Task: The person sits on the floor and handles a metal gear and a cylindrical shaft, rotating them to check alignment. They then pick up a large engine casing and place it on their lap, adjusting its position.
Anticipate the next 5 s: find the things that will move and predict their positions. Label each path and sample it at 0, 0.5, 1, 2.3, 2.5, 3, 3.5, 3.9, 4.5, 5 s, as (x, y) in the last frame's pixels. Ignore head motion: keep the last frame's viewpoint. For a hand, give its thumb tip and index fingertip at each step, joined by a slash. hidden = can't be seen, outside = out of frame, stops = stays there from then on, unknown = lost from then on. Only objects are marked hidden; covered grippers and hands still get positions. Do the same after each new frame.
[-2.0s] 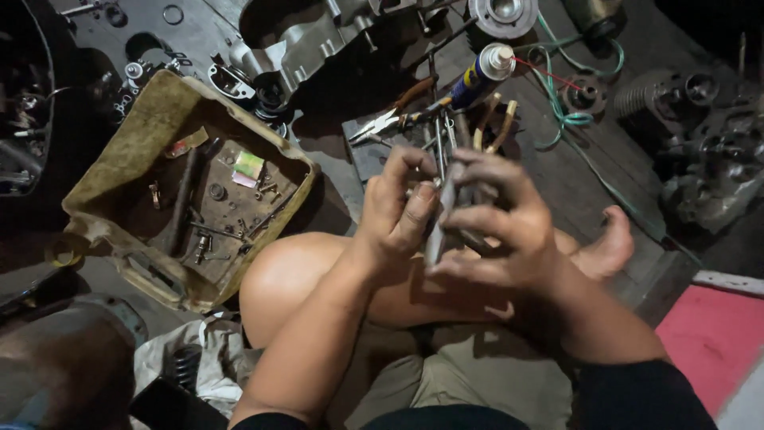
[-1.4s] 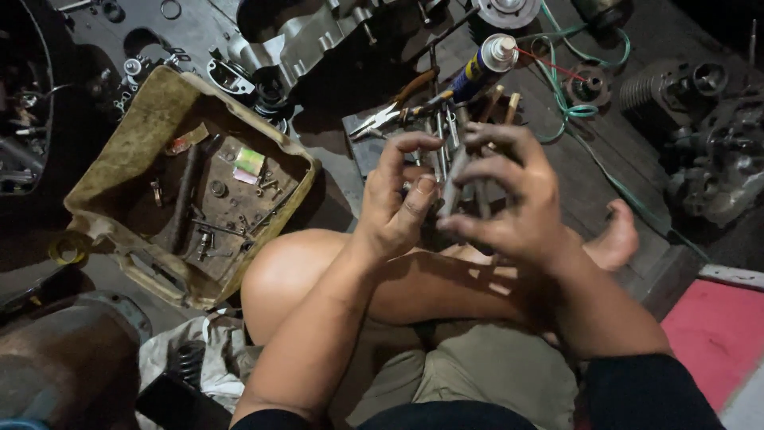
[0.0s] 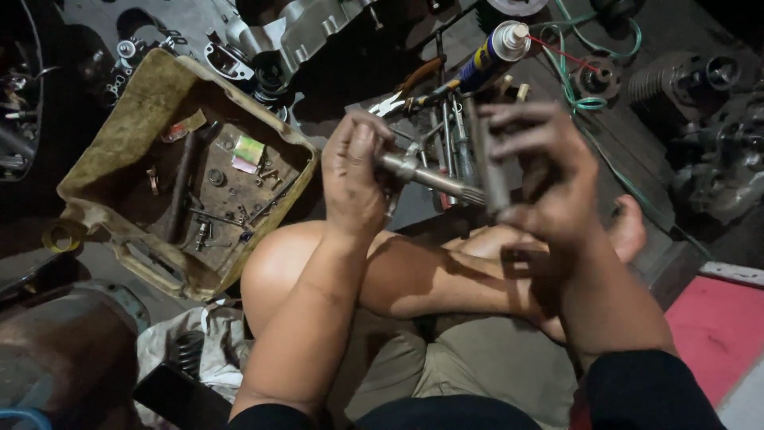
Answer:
metal gear: (487, 161) (497, 156) (489, 163) (506, 129) (467, 210) (492, 165) (526, 126) (464, 199) (456, 206) (497, 187)
splined metal shaft: (427, 178) (433, 178) (430, 179) (431, 184) (427, 183) (433, 181) (435, 186) (433, 182) (432, 182) (459, 196)
left hand: (368, 131)/(390, 140) (377, 131)/(396, 141) (386, 131)/(404, 144) (377, 135)/(395, 147) (384, 138)/(397, 150) (386, 137)/(399, 148) (384, 137)/(397, 149) (391, 140)/(401, 150) (397, 139)/(408, 152) (424, 139)/(430, 154)
right hand: (495, 218)/(495, 158) (485, 204)/(503, 146) (471, 200)/(487, 141) (491, 157)/(513, 111) (468, 259)/(463, 201) (479, 201)/(493, 149) (508, 160)/(532, 110) (460, 233)/(462, 177) (440, 249)/(445, 188) (473, 192)/(469, 172)

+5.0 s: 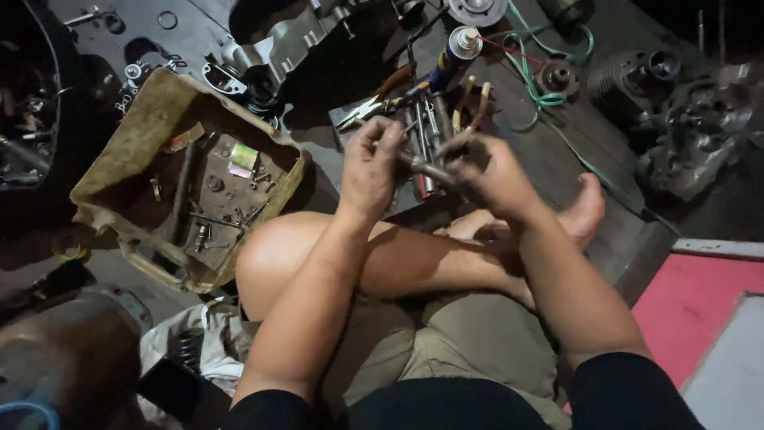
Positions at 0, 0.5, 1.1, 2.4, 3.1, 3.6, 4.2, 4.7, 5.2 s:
metal gear: (468, 167) (518, 179) hidden (575, 148) (604, 137) hidden hidden hidden hidden
splined metal shaft: (426, 168) (462, 175) (603, 139) (568, 140) (562, 143) stops
bunch of screwdrivers and rods: (430, 129) (430, 129) (430, 129) (430, 129) (430, 129) (430, 129) (430, 129) (444, 131) (447, 133)
short dark metal rod: hidden hidden hidden hidden hidden (274, 181) (228, 206) stops
left hand: (393, 124)/(402, 139) (439, 146)/(451, 133) (399, 123)/(399, 107) (389, 140)/(384, 126) (340, 121)/(340, 106) (289, 192)/(285, 179) (394, 138)/(368, 106) (431, 149)/(390, 124) (434, 151)/(402, 137)
right hand: (446, 173)/(442, 157) (489, 191)/(490, 188) (602, 154)/(617, 150) (572, 139)/(576, 131) (598, 121)/(615, 114) (417, 140)/(430, 110) (416, 173)/(456, 120) (424, 161)/(463, 127) (421, 161)/(449, 127)

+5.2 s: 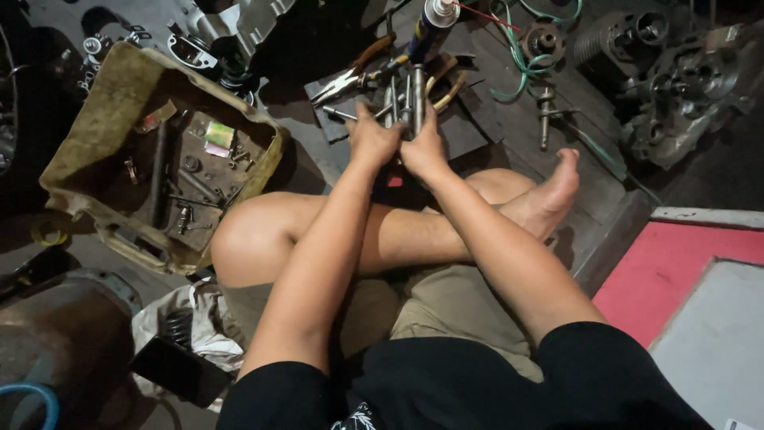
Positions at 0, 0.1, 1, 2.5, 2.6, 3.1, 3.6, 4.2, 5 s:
bunch of screwdrivers and rods: (409, 102) (414, 104) (564, 137) (514, 61) (513, 75) stops
yellow-handled pliers: (445, 84) (445, 84) (445, 84) (445, 84) (446, 99) (463, 116) (536, 94) hidden hidden
bunch of metal socket wrenches: (375, 116) (376, 116) (386, 122) (382, 112) (384, 116) (377, 106) (513, 66) (509, 63) hidden
claw hammer: hidden hidden hidden (449, 71) (449, 71) (449, 71) (449, 71) (449, 71) (549, 72)
left hand: (406, 122)/(373, 108) (398, 113)/(374, 109) (402, 130)/(369, 116) (376, 140)/(365, 116) (373, 142)/(368, 117) (371, 140)/(368, 110) (514, 82)/(499, 59) (530, 84)/(504, 60) (408, 77)/(391, 49)
right hand: (393, 133)/(422, 96) (400, 137)/(424, 100) (537, 199)/(592, 127) (476, 110)/(477, 65) (457, 109)/(431, 89) (482, 127)/(460, 98) (523, 102)/(541, 108) (556, 77)/(561, 53) (516, 109)/(524, 87)

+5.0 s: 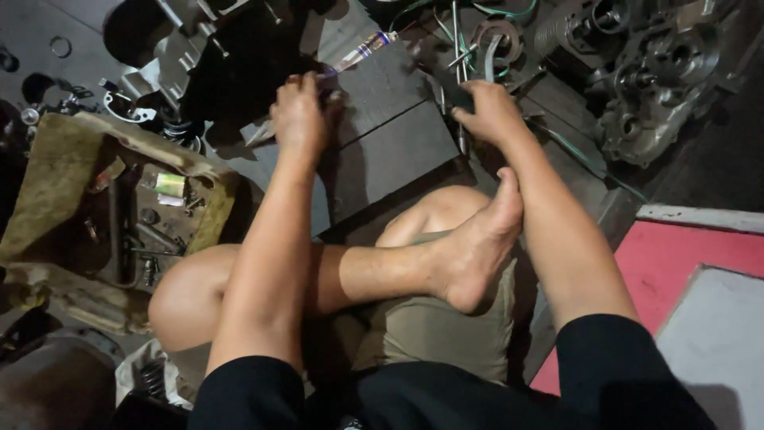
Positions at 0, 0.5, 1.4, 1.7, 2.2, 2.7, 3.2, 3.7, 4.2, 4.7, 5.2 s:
large engine casing: (191, 50) (191, 50) (191, 50) (191, 50) (191, 50) (232, 24) (235, 27) (243, 30) (218, 12) (300, 50) (333, 87)
long-nose pliers: (284, 117) (445, 92) (428, 91) stops
claw hammer: (492, 66) (485, 77) (458, 70) stops
small metal washer: hidden hidden (371, 200) (363, 180) hidden hidden hidden hidden hidden hidden hidden
left hand: (336, 102)/(310, 77) (468, 124)/(476, 116) (377, 203)/(366, 194) (374, 191)/(375, 179) (247, 114)/(236, 102) (223, 78)/(134, 5) (214, 83)/outside (224, 78)/(141, 18) (172, 41)/outside (227, 19)/outside (275, 42)/(254, 15)
right hand: (460, 113)/(466, 87) (484, 103)/(493, 83) (413, 165)/(420, 133) (374, 198)/(366, 182) (450, 109)/(452, 97) (441, 124)/(439, 94) (373, 110)/(371, 71) outside outside outside (399, 9)/(392, 19)

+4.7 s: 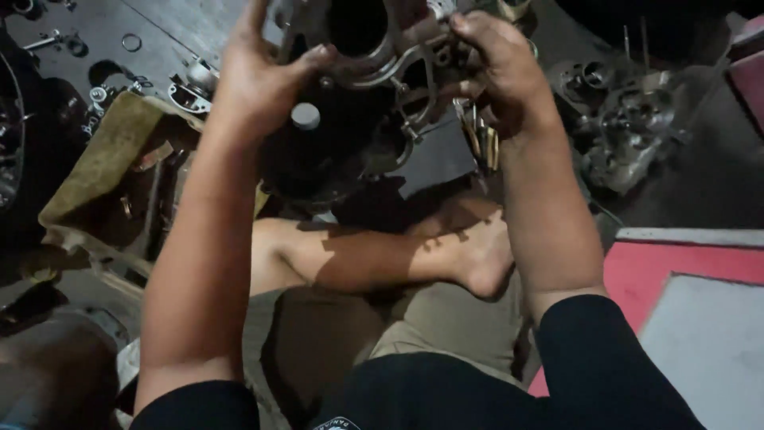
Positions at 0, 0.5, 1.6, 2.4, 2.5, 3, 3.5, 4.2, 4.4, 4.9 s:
large engine casing: (352, 90) (370, 129) (377, 164) (376, 150) (377, 149) (369, 157) (370, 157) (373, 171) (380, 171) (380, 173)
left hand: (324, 56)/outside (344, 80)/(324, 56) (324, 175)/(324, 157) (321, 175)/(325, 161) (321, 173)/(324, 160) (312, 176)/(318, 162) (313, 177)/(317, 162) (318, 188)/(320, 165) (324, 190)/(328, 171) (326, 194)/(327, 169)
right hand: (465, 19)/(445, 28) (455, 63)/(443, 71) (453, 160)/(455, 156) (438, 180)/(436, 166) (437, 180)/(439, 165) (434, 182)/(436, 167) (433, 178)/(449, 177) (435, 191)/(442, 165) (438, 181)/(466, 186) (450, 208)/(444, 189)

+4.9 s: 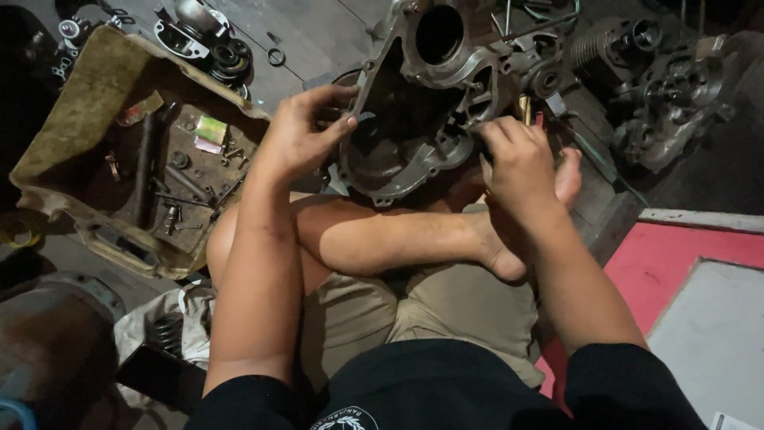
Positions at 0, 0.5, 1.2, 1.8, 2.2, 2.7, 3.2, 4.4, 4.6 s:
left hand: (353, 124)/(354, 97) (346, 128)/(351, 95) (343, 123)/(350, 91) (344, 120)/(353, 91) (346, 122)/(356, 86) (345, 122)/(355, 80) (343, 126)/(348, 89) (415, 85)/(417, 74) (424, 79)/(401, 70)
right hand: (479, 156)/(478, 132) (475, 148)/(475, 121) (513, 137)/(510, 123) (507, 121)/(512, 121) (515, 125)/(513, 118) (463, 85)/(496, 79) (464, 85)/(483, 84) (460, 93)/(466, 84) (459, 88)/(479, 83)

